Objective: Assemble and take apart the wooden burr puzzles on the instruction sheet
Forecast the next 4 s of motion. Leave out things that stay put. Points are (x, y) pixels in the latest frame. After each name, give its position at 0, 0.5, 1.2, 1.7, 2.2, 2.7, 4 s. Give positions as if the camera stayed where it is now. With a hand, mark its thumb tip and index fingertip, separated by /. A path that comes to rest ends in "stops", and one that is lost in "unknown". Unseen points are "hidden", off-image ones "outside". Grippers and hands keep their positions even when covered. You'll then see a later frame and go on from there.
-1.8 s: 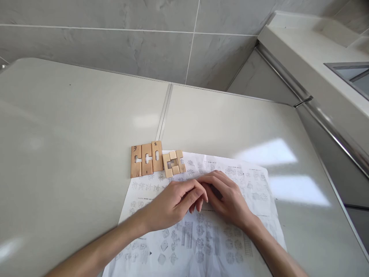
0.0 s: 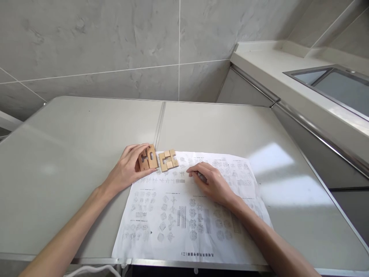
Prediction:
wooden slat marked 3: (138, 164) (133, 201) (133, 201) (133, 195) (131, 195) (174, 173) (188, 176)
wooden slat marked 1: (144, 159) (145, 167) (181, 192) (183, 181) (184, 182) (188, 177) (189, 171)
wooden slat marked 2: (152, 156) (153, 162) (191, 190) (193, 182) (193, 182) (197, 178) (199, 175)
left hand: (155, 169)/(150, 146) (155, 175)/(148, 149) (194, 219)/(191, 172) (140, 201)/(125, 201) (139, 198)/(132, 213) (180, 179)/(177, 187) (187, 179)/(176, 196)
right hand: (195, 174)/(188, 174) (192, 177)/(184, 176) (188, 175)/(168, 185) (197, 162)/(176, 167) (195, 163)/(177, 168) (200, 160)/(181, 163) (202, 159)/(183, 161)

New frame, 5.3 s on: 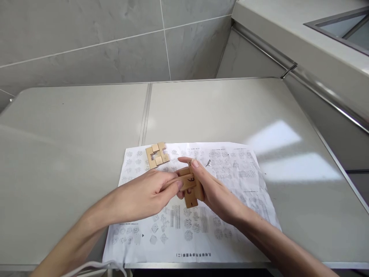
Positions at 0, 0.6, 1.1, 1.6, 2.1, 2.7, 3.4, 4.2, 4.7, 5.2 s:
wooden slat marked 3: (183, 183) (182, 188) (170, 178) (171, 170) (172, 161) (171, 164) (175, 163) (165, 151) (153, 149) (157, 155)
wooden slat marked 1: (189, 190) (188, 198) (196, 198) (210, 200) (213, 205) (217, 210) (213, 213) (201, 192) (206, 178) (199, 175)
wooden slat marked 2: (198, 183) (193, 184) (177, 166) (184, 161) (181, 156) (179, 161) (173, 166) (163, 156) (154, 156) (158, 163)
left hand: (185, 183)/(178, 201) (188, 184)/(177, 205) (170, 171)/(167, 193) (172, 178)/(170, 192) (168, 171)/(173, 181) (167, 173)/(171, 184) (171, 169)/(180, 181) (164, 160)/(175, 168) (152, 160)/(153, 173) (154, 168)/(158, 183)
right hand: (194, 160)/(177, 158) (189, 164)/(174, 163) (181, 169)/(170, 174) (192, 165)/(184, 164) (195, 167)/(197, 174) (189, 171)/(198, 183) (183, 174)/(193, 190) (185, 165)/(189, 176) (198, 149)/(193, 162) (197, 151)/(190, 156)

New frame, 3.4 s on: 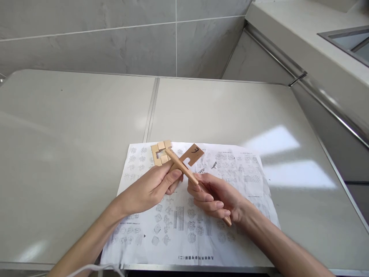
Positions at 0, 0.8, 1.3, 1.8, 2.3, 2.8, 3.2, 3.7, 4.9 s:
wooden slat marked 3: (184, 162) (175, 149) (163, 146) (167, 152) (167, 152) (167, 152) (169, 154) (177, 156) (177, 157)
wooden slat marked 1: (225, 216) (212, 194) (215, 179) (208, 175) (200, 166) (211, 171) (208, 158) (199, 176) (190, 176)
wooden slat marked 2: (182, 165) (173, 154) (165, 154) (169, 161) (169, 160) (169, 160) (170, 161) (173, 166) (173, 163)
left hand: (181, 168)/(187, 181) (174, 158)/(184, 167) (162, 157)/(163, 171) (164, 166)/(169, 182) (163, 166)/(168, 182) (164, 165)/(170, 181) (166, 166)/(176, 180) (174, 171)/(187, 183) (178, 173)/(194, 182)
right hand: (194, 174)/(202, 191) (195, 165)/(198, 177) (209, 149)/(201, 162) (207, 151)/(198, 156) (207, 154)/(197, 162) (215, 155)/(209, 170) (209, 159)/(201, 160) (206, 170)/(201, 176) (200, 173)/(201, 173)

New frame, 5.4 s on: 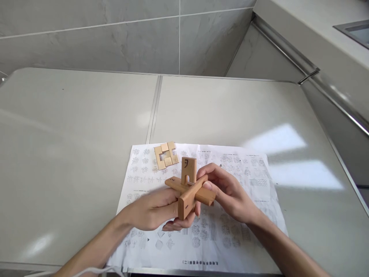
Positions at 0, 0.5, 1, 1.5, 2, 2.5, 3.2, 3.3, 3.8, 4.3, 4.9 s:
wooden slat marked 3: (189, 179) (192, 182) (204, 172) (232, 145) (245, 146) (259, 146) (251, 144) stops
wooden slat marked 1: (193, 195) (186, 192) (199, 170) (230, 145) (244, 146) (260, 146) (254, 145) stops
wooden slat marked 2: (190, 190) (196, 192) (212, 174) (232, 144) (248, 146) (256, 147) (250, 145) stops
pale notched wooden bar: (159, 158) (159, 158) (159, 158) (159, 158) (159, 158) (159, 158) (159, 158) (159, 158) (160, 161) (189, 191) (187, 197)
pale notched wooden bar: (167, 155) (167, 155) (167, 155) (167, 155) (167, 155) (167, 155) (167, 155) (167, 155) (169, 162) (218, 199) (210, 192)
pale notched wooden bar: (173, 152) (173, 152) (173, 152) (173, 152) (173, 152) (173, 152) (173, 152) (173, 152) (174, 154) (210, 188) (214, 193)
left hand: (194, 203)/(194, 219) (200, 206)/(199, 220) (204, 197)/(205, 215) (187, 182)/(186, 190) (169, 194)/(186, 184) (172, 201)/(187, 190) (161, 180)/(159, 165) (166, 173)/(159, 153) (178, 164)/(174, 146) (214, 217)/(210, 167) (216, 232)/(214, 174)
right hand: (202, 183)/(198, 183) (200, 180)/(197, 187) (214, 163)/(209, 170) (247, 140)/(242, 153) (261, 143)/(258, 155) (275, 144)/(269, 153) (265, 146)/(269, 147) (276, 148)/(283, 145) (223, 170)/(220, 172) (214, 181)/(207, 190) (210, 194)/(198, 207)

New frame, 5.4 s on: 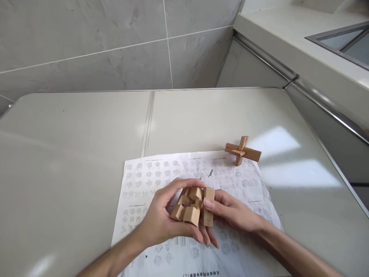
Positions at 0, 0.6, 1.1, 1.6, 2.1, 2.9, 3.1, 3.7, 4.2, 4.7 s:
pale notched wooden bar: (179, 206) (172, 185) (176, 191) (178, 186) (180, 191) (172, 186) (173, 187) (176, 194) (181, 208) (161, 184)
pale notched wooden bar: (193, 206) (206, 200) (208, 195) (207, 195) (208, 191) (206, 191) (204, 190) (200, 195) (201, 210) (186, 191)
pale notched wooden bar: (208, 206) (215, 195) (216, 192) (214, 188) (217, 184) (216, 193) (215, 193) (211, 196) (212, 210) (226, 206)
left hand: (208, 248)/(201, 186) (158, 161)/(184, 170) (178, 172)/(193, 192) (178, 173)/(184, 198) (179, 175)/(197, 195) (176, 179)/(201, 181) (176, 182)/(199, 181) (185, 216)/(189, 198) (204, 216)/(204, 208) (171, 182)/(180, 184)
right hand: (202, 200)/(202, 233) (201, 194)/(202, 213) (203, 188)/(201, 207) (205, 187)/(201, 206) (208, 182)/(201, 202) (219, 174)/(190, 191) (222, 171)/(190, 189) (213, 194)/(200, 210) (201, 217)/(200, 218) (209, 212)/(222, 216)

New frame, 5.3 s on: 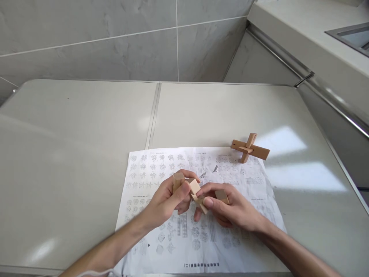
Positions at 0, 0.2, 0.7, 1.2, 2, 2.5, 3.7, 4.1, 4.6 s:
pale notched wooden bar: (178, 182) (180, 182) (188, 179) (190, 191) (188, 194) (185, 197) (207, 182) (207, 178) (200, 180)
pale notched wooden bar: (198, 196) (200, 190) (197, 191) (195, 195) (186, 197) (186, 205) (202, 187) (198, 178) (190, 178)
pale notched wooden bar: (223, 197) (224, 194) (228, 190) (225, 201) (219, 208) (216, 211) (228, 185) (227, 190) (232, 179)
left hand: (187, 180)/(199, 182) (178, 167)/(199, 171) (187, 172)/(195, 189) (189, 178)/(201, 184) (179, 182)/(198, 178) (192, 189)/(204, 180) (207, 201)/(207, 180) (197, 182)/(205, 178) (188, 174)/(199, 176)
right hand: (202, 199)/(193, 200) (205, 197)/(199, 197) (203, 194)/(203, 186) (202, 197)/(201, 196) (203, 196)/(199, 203) (197, 206)/(196, 208) (209, 185)/(211, 191) (205, 188)/(206, 185) (234, 161)/(227, 178)

